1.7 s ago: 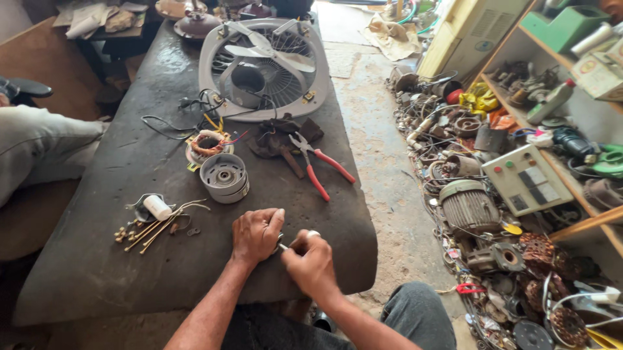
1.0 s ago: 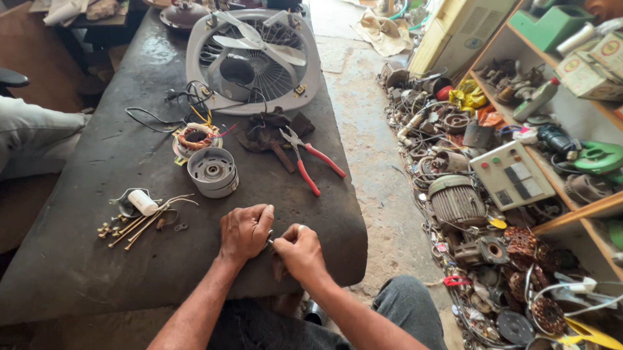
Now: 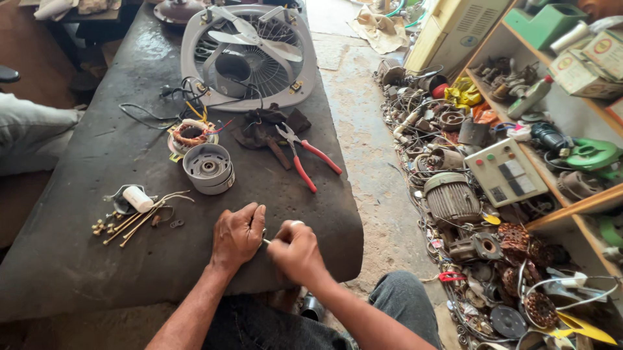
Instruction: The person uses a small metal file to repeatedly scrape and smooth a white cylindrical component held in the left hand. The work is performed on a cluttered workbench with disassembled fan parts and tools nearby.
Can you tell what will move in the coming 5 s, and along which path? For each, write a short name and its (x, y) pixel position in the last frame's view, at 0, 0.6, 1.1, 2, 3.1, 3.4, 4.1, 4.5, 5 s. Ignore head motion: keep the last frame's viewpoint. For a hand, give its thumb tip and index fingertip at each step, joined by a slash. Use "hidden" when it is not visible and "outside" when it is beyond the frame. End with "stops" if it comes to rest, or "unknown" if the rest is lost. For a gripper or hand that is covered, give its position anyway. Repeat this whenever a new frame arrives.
folded brown piece of sandpaper: hidden (273, 264) (282, 249) (286, 246) (284, 255) (279, 254) (282, 256) (282, 256) (279, 252)
left hand: (262, 207)/(255, 222) (263, 203)/(258, 220) (264, 203)/(258, 222) (267, 201)/(262, 218) (272, 206)/(264, 220) (275, 207)/(269, 222) (282, 212)/(276, 218) (281, 210)/(276, 218) (277, 209)/(268, 222)

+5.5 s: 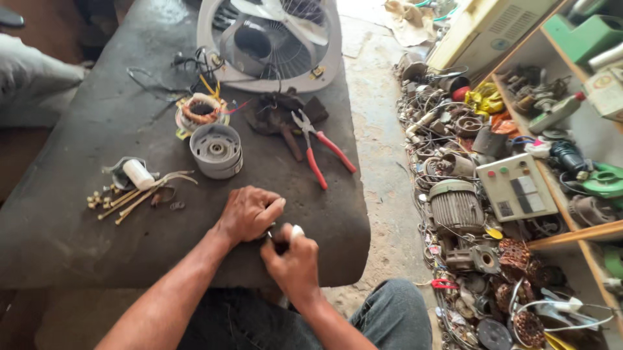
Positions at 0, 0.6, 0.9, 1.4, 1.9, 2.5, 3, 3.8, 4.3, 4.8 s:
folded brown piece of sandpaper: (279, 246) (279, 246) (274, 244) (278, 252) (279, 252) (277, 237) (261, 258) (319, 278) hidden hidden
right hand: (269, 238)/(278, 242) (266, 238)/(275, 241) (266, 238)/(274, 240) (269, 243)/(277, 248) (269, 243)/(280, 250) (263, 235)/(273, 239) (272, 237)/(275, 244) (323, 275)/(321, 261) (299, 257)/(285, 239) unknown

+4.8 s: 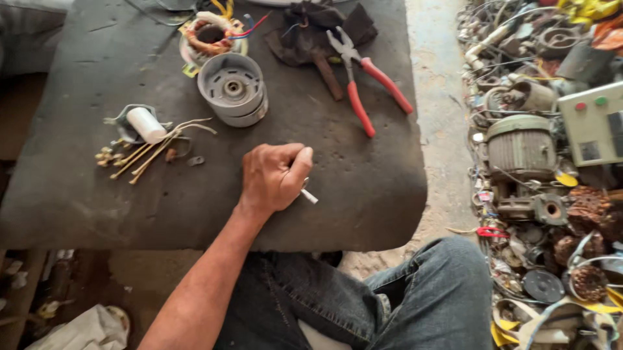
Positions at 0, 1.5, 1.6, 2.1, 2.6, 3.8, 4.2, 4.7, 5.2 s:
folded brown piece of sandpaper: hidden (340, 215) (337, 207) (335, 201) (322, 200) (324, 202) (331, 218) (324, 216) (303, 227)
left hand: (308, 149)/(298, 169) (322, 153)/(307, 171) (325, 152)/(315, 167) (333, 155)/(324, 156) (322, 162)/(314, 160) (332, 158)/(326, 156) (327, 162)/(319, 162) (318, 162)/(301, 171) (315, 164)/(297, 173)

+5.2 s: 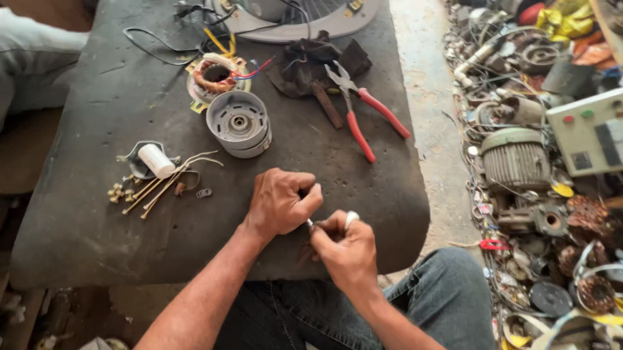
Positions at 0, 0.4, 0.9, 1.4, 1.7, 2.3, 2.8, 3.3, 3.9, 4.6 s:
fan rotor with shiny white metal shaft: (310, 223) (309, 222) (308, 222) (308, 223) (310, 224) (309, 212) (309, 211) (310, 213) (308, 216) (310, 210)
folded brown piece of sandpaper: (309, 250) (312, 239) (306, 250) (323, 241) (319, 236) (299, 245) (297, 247) (319, 234) (320, 238) (307, 223)

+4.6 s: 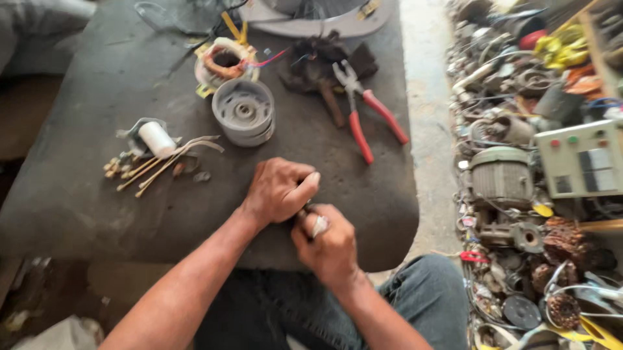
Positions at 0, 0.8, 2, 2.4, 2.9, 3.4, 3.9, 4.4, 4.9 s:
fan rotor with shiny white metal shaft: (307, 204) (302, 212) (306, 209) (308, 208) (309, 206) (308, 207) (308, 209) (310, 218) (311, 220)
folded brown piece of sandpaper: (302, 217) (302, 224) (301, 228) (303, 230) (305, 231) (307, 232) (308, 233) (325, 122) (325, 122)
left hand: (316, 177)/(302, 189) (313, 176)/(298, 190) (319, 171)/(306, 185) (320, 170)/(310, 182) (321, 169)/(311, 181) (320, 167)/(310, 180) (320, 168)/(309, 181) (305, 176)/(295, 195) (302, 180)/(290, 205)
right hand: (299, 226)/(303, 221) (302, 223)/(306, 222) (312, 218)/(318, 219) (315, 215)/(319, 217) (317, 216)/(318, 217) (316, 216)/(317, 218) (321, 216)/(322, 215) (338, 176)/(344, 160) (308, 234)/(315, 212)

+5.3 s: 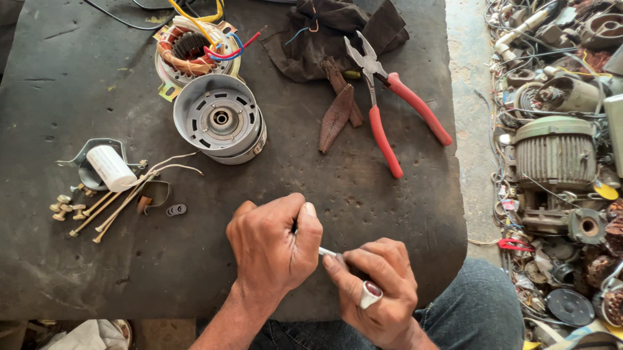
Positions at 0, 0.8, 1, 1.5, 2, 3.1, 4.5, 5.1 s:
fan rotor with shiny white metal shaft: (324, 251) (310, 271) (316, 261) (326, 233) (317, 236) (312, 236) (331, 268) (335, 263)
folded brown piece of sandpaper: (336, 118) (336, 118) (336, 118) (336, 118) (336, 118) (333, 241) hidden (349, 267)
left hand: (308, 203)/(293, 234) (303, 244)/(290, 255) (306, 225)/(292, 244) (315, 172)/(305, 201) (331, 177)/(315, 198) (320, 179)/(303, 206) (344, 216)/(324, 235) (342, 212)/(329, 229)
right hand: (337, 267)/(330, 261) (340, 280)/(341, 264) (339, 276)/(341, 259) (343, 257)/(348, 241) (357, 150)/(343, 132) (320, 252)/(327, 241) (338, 258)/(342, 259) (339, 256)/(345, 261)

